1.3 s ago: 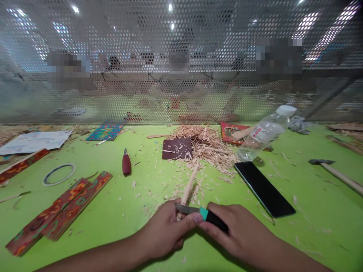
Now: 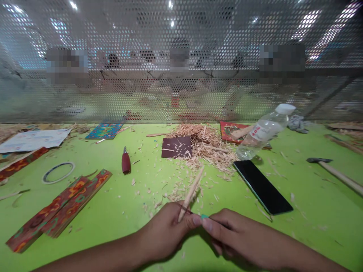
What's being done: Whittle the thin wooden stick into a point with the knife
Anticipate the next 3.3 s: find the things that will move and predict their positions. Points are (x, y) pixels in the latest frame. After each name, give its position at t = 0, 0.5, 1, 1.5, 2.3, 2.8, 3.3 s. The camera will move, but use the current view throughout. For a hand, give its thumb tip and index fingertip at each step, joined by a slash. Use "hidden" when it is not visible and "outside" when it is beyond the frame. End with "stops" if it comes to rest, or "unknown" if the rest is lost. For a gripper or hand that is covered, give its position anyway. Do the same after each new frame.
thin wooden stick: (191, 193) (189, 191) (189, 190) (190, 189) (187, 184) (187, 187) (182, 167)
black and teal utility knife: (206, 218) (221, 229) (220, 199) (211, 215) (207, 209) (225, 211) (228, 201)
left hand: (205, 223)/(186, 232) (204, 226)/(194, 224) (195, 207)/(193, 207) (201, 218)/(191, 215) (195, 207)/(189, 211) (197, 206)/(190, 210) (176, 181)/(174, 176)
right hand: (198, 222)/(222, 255) (206, 206)/(225, 255) (203, 205)/(214, 215) (202, 222)/(218, 231) (197, 216)/(210, 217) (217, 194)/(217, 229) (224, 188)/(217, 214)

